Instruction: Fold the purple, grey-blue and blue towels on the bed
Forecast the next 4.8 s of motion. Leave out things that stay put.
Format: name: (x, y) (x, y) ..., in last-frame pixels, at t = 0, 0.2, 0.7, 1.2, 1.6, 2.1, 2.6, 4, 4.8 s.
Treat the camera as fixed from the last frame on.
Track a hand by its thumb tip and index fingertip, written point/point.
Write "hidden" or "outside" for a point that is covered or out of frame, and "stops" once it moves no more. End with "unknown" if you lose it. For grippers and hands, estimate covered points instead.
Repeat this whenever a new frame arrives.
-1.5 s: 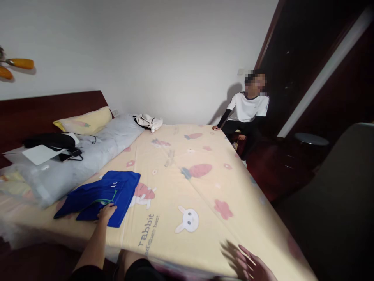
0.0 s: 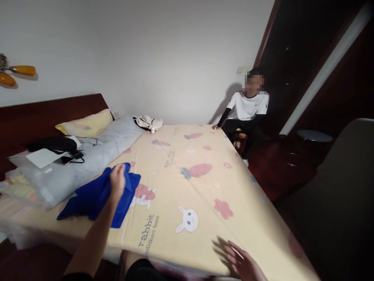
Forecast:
blue towel: (111, 187) (165, 220) (197, 239) (193, 231) (203, 231) (202, 227) (207, 222) (198, 169) (200, 218)
left hand: (124, 167)/(127, 167) (188, 205)/(188, 211) (193, 212)/(190, 218) (192, 212)/(193, 208) (191, 207)/(194, 205) (185, 212)/(192, 209) (180, 197)/(184, 200) (142, 160)/(145, 157) (137, 235)/(145, 229)
right hand: (236, 246)/(228, 243) (210, 230)/(202, 232) (224, 226)/(220, 219) (221, 227)/(222, 231) (223, 223)/(223, 225) (228, 217)/(224, 218) (234, 208)/(231, 210) (286, 172)/(277, 167) (284, 264)/(279, 262)

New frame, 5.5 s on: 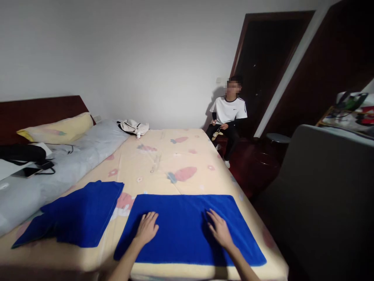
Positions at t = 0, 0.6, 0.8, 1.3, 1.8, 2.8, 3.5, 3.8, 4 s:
left hand: (154, 225)/(158, 215) (148, 204)/(145, 196) (146, 202)/(141, 194) (175, 233)/(176, 220) (129, 245)/(129, 230) (133, 249)/(133, 232) (152, 202)/(150, 194) (143, 200)/(138, 193) (150, 200)/(146, 192)
right hand: (210, 223)/(207, 214) (216, 207)/(218, 198) (223, 204)/(227, 197) (192, 234)/(192, 221) (243, 250)/(243, 233) (232, 249)/(231, 233) (209, 206)/(210, 198) (223, 204)/(227, 196) (216, 203)/(221, 196)

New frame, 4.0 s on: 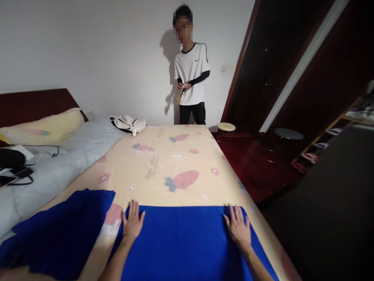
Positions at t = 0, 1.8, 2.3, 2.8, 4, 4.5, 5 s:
blue towel: (187, 244) (185, 245) (184, 242) (183, 238) (171, 224) (175, 210) (179, 185)
left hand: (144, 214)/(141, 203) (184, 209)/(186, 205) unknown

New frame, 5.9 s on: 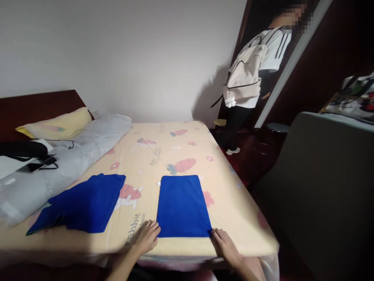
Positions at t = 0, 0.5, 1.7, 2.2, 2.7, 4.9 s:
blue towel: (183, 206) (183, 208) (183, 214) (183, 214) (183, 214) hidden
left hand: (156, 237)/(159, 234) (153, 239)/(158, 238) (171, 242)/(172, 226) (173, 236)/(175, 222) (177, 220)/(180, 207) unknown
right hand: (217, 238)/(210, 232) (222, 243)/(212, 236) (200, 242)/(201, 226) (189, 237)/(187, 223) (183, 221)/(180, 209) unknown

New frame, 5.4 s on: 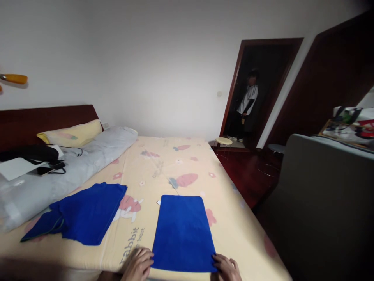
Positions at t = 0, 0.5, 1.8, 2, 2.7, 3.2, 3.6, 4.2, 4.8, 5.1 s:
left hand: (145, 265)/(155, 264) (153, 240)/(155, 241) (153, 256)/(161, 244) (154, 251)/(162, 241) (149, 250)/(154, 248) (175, 268)/(182, 251) (148, 261)/(158, 249) (149, 254)/(157, 247) (174, 264)/(181, 246) (152, 260)/(161, 245)
right hand: (217, 271)/(212, 266) (211, 243)/(209, 246) (213, 261)/(206, 248) (213, 256)/(205, 245) (215, 257)/(212, 253) (187, 262)/(181, 252) (214, 271)/(206, 255) (213, 258)/(208, 252) (187, 260)/(180, 248) (214, 267)/(204, 249)

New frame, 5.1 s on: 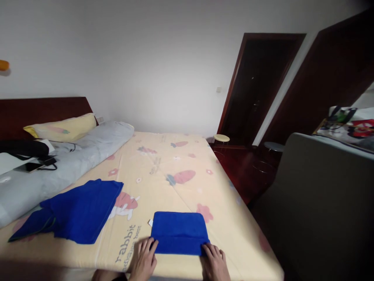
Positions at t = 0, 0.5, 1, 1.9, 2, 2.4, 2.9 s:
left hand: (149, 257)/(158, 241) (149, 255)/(156, 249) (152, 245)/(158, 230) (150, 251)/(160, 235) (152, 245)/(161, 236) (150, 234)/(155, 226) (163, 246)/(174, 227)
right hand: (209, 261)/(200, 244) (208, 256)/(202, 249) (203, 242)/(199, 232) (204, 250)/(198, 238) (205, 245)/(199, 236) (203, 237)/(200, 227) (193, 244)/(186, 227)

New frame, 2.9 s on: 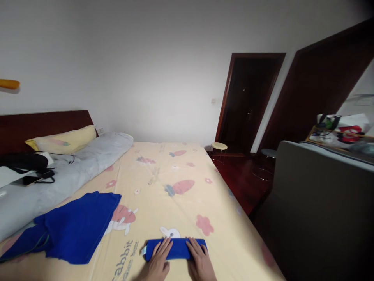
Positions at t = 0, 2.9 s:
blue towel: (177, 248) (226, 195)
left hand: (162, 264)/(173, 241) (184, 279)/(183, 258)
right hand: (193, 261)/(185, 241) (233, 181)/(229, 178)

